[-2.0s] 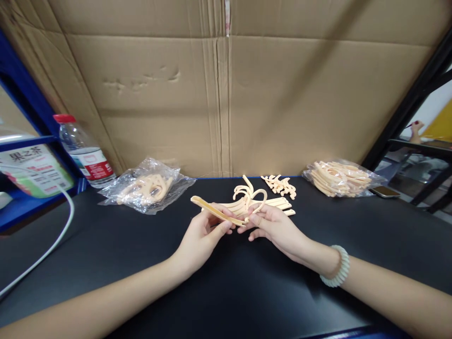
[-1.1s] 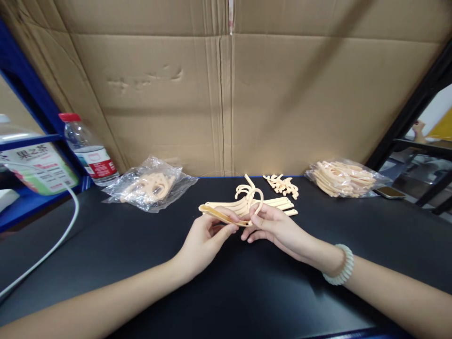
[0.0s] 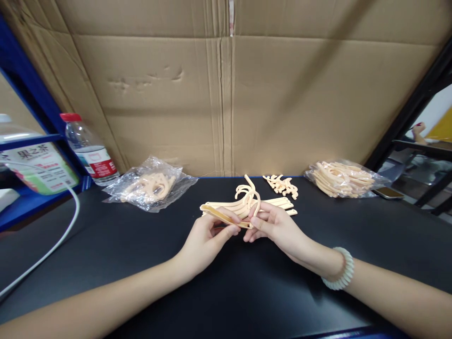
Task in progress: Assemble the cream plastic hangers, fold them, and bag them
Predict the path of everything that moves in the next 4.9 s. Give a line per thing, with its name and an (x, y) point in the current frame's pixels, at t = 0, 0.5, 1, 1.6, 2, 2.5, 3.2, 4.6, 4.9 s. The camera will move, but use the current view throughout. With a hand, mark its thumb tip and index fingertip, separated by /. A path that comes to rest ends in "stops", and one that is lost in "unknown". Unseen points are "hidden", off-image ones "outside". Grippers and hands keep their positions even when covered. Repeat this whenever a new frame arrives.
cream plastic hanger arm: (251, 184) (251, 184) (251, 184) (251, 184) (260, 186) (282, 176) (268, 188) (259, 206) (254, 206)
left hand: (240, 225)/(240, 224) (241, 219)/(237, 214) (240, 217)/(236, 212) (240, 217)/(233, 217) (239, 217)/(233, 217) (234, 210)/(226, 212) (240, 219)/(229, 215) (245, 232)/(239, 230) (245, 234)/(239, 233)
right hand: (245, 217)/(245, 215) (249, 211)/(249, 219) (256, 205)/(248, 197) (261, 195)/(250, 186) (268, 193)/(261, 198) (279, 173)/(275, 172) (262, 200)/(265, 199) (245, 224)/(240, 220) (245, 225)/(241, 218)

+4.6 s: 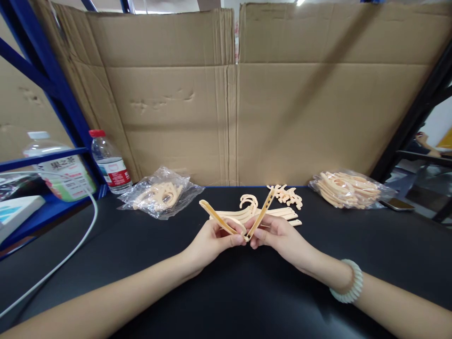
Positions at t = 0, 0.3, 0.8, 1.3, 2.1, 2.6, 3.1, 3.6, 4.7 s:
cream plastic hanger: (231, 227) (232, 228) (236, 229) (243, 229) (253, 213) (257, 229) stops
left hand: (250, 239)/(244, 238) (250, 241)/(244, 240) (250, 241)/(243, 238) (248, 232)/(242, 232) (224, 212)/(221, 206) (223, 233)/(225, 234) (223, 233)/(224, 236) (229, 234)/(229, 236) (228, 234)/(231, 235)
right hand: (250, 231)/(245, 228) (249, 232)/(246, 226) (247, 234)/(247, 232) (246, 234)/(249, 228) (290, 221)/(289, 217) (298, 230)/(296, 227) (294, 231)/(293, 230) (305, 218)/(292, 225) (296, 213)/(288, 221)

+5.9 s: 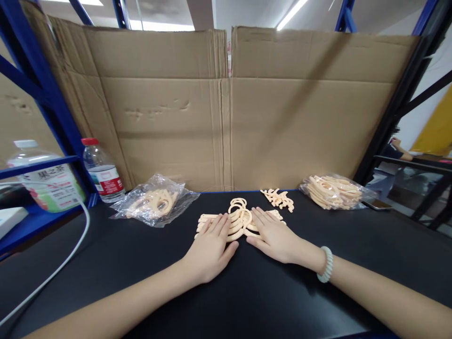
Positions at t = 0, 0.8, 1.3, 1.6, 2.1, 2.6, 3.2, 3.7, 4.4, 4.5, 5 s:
cream plastic hanger: (244, 230) (238, 208) (244, 211) (242, 210) (242, 210) (242, 210) (242, 211) (241, 212) (242, 215) (242, 216) (243, 222)
cream plastic hanger: (244, 224) (238, 204) (244, 207) stops
stack of cream plastic hangers: (242, 217) (237, 200) (242, 201) stops
cream plastic hanger end hook: hidden hidden hidden hidden hidden hidden hidden hidden (292, 190) (290, 192) (282, 190)
left hand: (235, 241)/(232, 219) (235, 220)/(229, 204) (228, 226)/(233, 212) (214, 232)/(222, 218) (215, 235)/(221, 217) (216, 233)/(222, 218) (215, 229)/(219, 218) (211, 226)/(218, 220) (212, 225)/(222, 222) (213, 225)/(221, 224) (216, 227)/(220, 232)

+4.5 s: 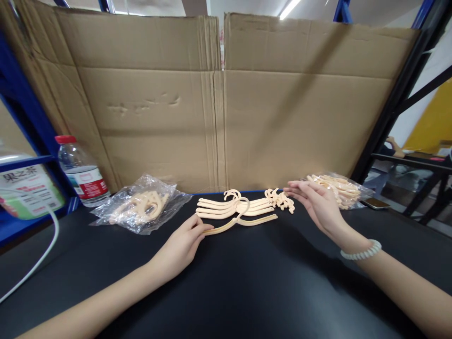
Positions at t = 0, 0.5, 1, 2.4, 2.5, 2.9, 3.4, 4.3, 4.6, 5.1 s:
cream plastic hanger: (237, 220) (238, 227) (232, 217) (231, 216) (231, 216) (231, 215) (230, 212) (226, 201) (224, 205) (227, 242)
cream plastic hanger end hook: (288, 193) (280, 191) (286, 197) (282, 205) (282, 205) (282, 202) (284, 200) (284, 198) (283, 205) (287, 233)
left hand: (204, 232)/(214, 230) (208, 234)/(212, 239) (205, 228)/(208, 231) (203, 229)/(208, 230) (203, 229)/(208, 230) (204, 228)/(208, 229) (203, 229)/(207, 230) (202, 227)/(209, 224) (201, 226)/(205, 220) (197, 241)/(198, 246)
right hand: (299, 183)/(292, 185) (284, 201)/(287, 185) (277, 211)/(283, 210) (276, 214)/(278, 214) (275, 215)/(278, 215) (274, 215)/(280, 213) (274, 212)/(280, 210) (274, 207)/(272, 205) (285, 199)/(280, 200) (289, 230)/(287, 227)

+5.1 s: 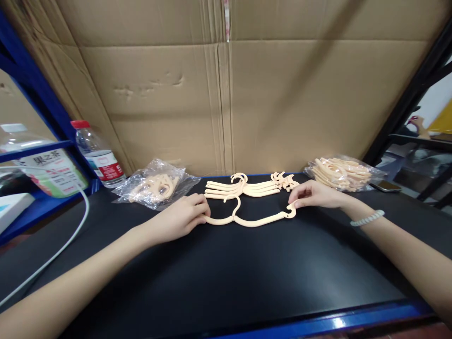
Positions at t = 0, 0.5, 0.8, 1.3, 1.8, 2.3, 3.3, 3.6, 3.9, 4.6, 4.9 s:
cream plastic hanger: (242, 192) (242, 192) (242, 192) (242, 192) (242, 192) (242, 192) (242, 190) (242, 190) (242, 191) (240, 182) (243, 185)
cream plastic hanger end hook: (291, 211) (302, 218) stops
cream plastic hanger end hook: hidden hidden hidden hidden hidden hidden hidden hidden (291, 181) (291, 176) (288, 169)
left hand: (207, 215)/(208, 221) (204, 222)/(204, 226) (208, 208)/(207, 216) (205, 202)/(205, 202) (203, 201)/(204, 194) (205, 198)/(209, 194) (207, 198)/(209, 194) (210, 199)/(211, 196) (210, 198)/(208, 199) (209, 196)/(201, 198) (208, 198)/(199, 200)
right hand: (293, 207)/(291, 206) (303, 219)/(306, 216) (296, 208)/(305, 211) (290, 198)/(296, 205) (289, 198)/(295, 205) (285, 195)/(293, 202) (295, 184)/(292, 185) (289, 187)/(287, 187) (291, 182)/(287, 184) (298, 169)/(293, 173) (287, 182)/(288, 178)

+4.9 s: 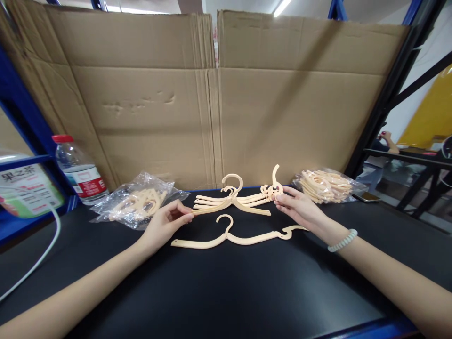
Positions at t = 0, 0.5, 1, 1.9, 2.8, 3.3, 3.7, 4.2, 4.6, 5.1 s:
cream plastic hanger: (226, 235) (226, 235) (226, 235) (226, 235) (226, 235) (226, 235) (226, 235) (226, 235) (226, 235) (230, 225)
cream plastic hanger: (233, 200) (231, 201) (231, 202) (232, 203) (227, 200) (233, 228) (227, 236) (228, 244) (229, 238) (232, 227)
cream plastic hanger end hook: (290, 231) (290, 231) (290, 231) (290, 231) (290, 231) (290, 231) (290, 231) (290, 231) (290, 231) (286, 220)
cream plastic hanger end hook: (276, 184) (279, 195) (278, 199) (279, 196) (283, 190) (289, 203) (292, 228) (290, 236) (289, 232) (288, 223)
left hand: (196, 216)/(187, 217) (194, 214)/(183, 215) (193, 214)/(184, 215) (194, 215)/(183, 216) (198, 228)/(205, 220) unknown
right hand: (275, 197)/(276, 192) (272, 202)/(273, 205) (271, 207)/(277, 209) (267, 207)/(276, 207) (271, 201)/(276, 200) (285, 192)/(285, 197) (293, 225)/(293, 221) (291, 236)/(295, 232) (289, 231)/(295, 228) (286, 222)/(291, 220)

